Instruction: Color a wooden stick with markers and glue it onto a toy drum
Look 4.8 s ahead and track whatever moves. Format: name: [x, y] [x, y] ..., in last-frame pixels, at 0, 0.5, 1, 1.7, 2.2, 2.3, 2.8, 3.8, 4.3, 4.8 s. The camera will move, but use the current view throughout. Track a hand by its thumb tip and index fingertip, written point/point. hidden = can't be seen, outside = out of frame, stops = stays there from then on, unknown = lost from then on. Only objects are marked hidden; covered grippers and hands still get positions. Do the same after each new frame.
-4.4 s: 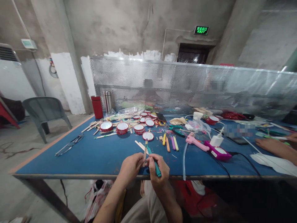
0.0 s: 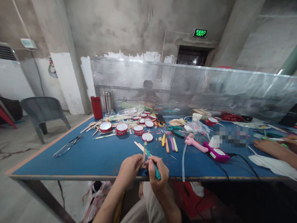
teal marker: [154, 166] [154, 166] [152, 158] hidden hidden hidden [174, 144] stops
orange marker: [167, 146] [167, 146] [167, 146] [167, 146] [168, 151] [169, 152] [170, 158] [161, 157] [162, 153] [167, 150]
right hand: [151, 162]/[148, 159] [152, 162]/[149, 159] [150, 159]/[149, 154] [178, 144]/[177, 142] [166, 147]/[164, 145] [164, 147]/[165, 146] [166, 152]/[166, 156] [157, 152]/[155, 151] [159, 150]/[156, 147] [180, 139]/[178, 140]

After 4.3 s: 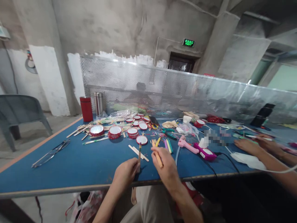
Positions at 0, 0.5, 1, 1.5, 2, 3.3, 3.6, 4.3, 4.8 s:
purple marker: [166, 145] [166, 145] [165, 144] [171, 136] [163, 146] [151, 166] stops
right hand: [155, 153]/[151, 150] [174, 141]/[171, 142] [166, 144]/[168, 143] [171, 137]/[171, 139] [161, 157]/[164, 146] [146, 163]/[145, 161] stops

